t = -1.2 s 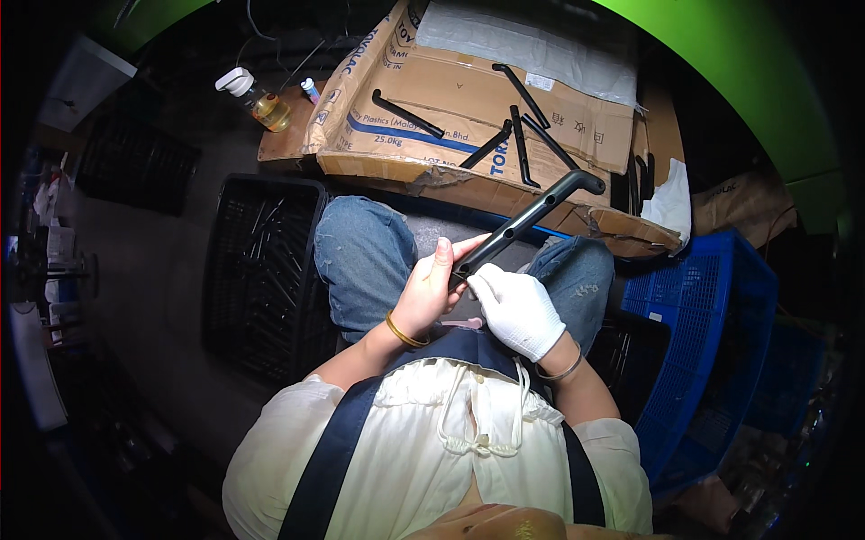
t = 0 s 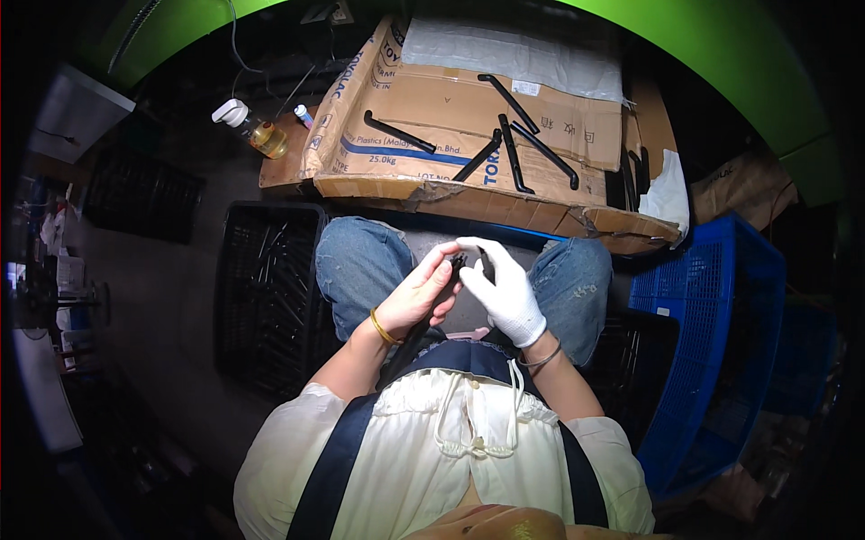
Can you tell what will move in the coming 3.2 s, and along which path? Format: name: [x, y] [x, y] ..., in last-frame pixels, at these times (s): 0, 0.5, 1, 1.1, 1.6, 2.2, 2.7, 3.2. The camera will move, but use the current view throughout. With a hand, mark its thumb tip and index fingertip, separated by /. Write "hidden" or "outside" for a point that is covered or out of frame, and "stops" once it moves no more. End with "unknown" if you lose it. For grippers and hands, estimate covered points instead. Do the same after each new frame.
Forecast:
black plastic handle: [427, 316] [455, 274] [460, 277] [462, 277] [455, 282] [449, 278] [436, 270] [435, 266]
small trimming knife: [487, 265] [490, 279] [487, 287] [488, 287] [484, 275] [479, 259] [446, 291] hidden
left hand: [452, 263]/[466, 245] [460, 273]/[472, 266] [464, 280]/[472, 268] [466, 280]/[472, 268] [457, 284]/[468, 276] [440, 278]/[454, 278] [436, 293]/[435, 285] [439, 298]/[434, 286]
right hand: [463, 267]/[462, 248] [492, 282]/[489, 273] [483, 288]/[482, 278] [482, 289]/[483, 281] [519, 255]/[520, 255] [466, 280]/[464, 266] [451, 301]/[451, 297] [463, 292]/[464, 288]

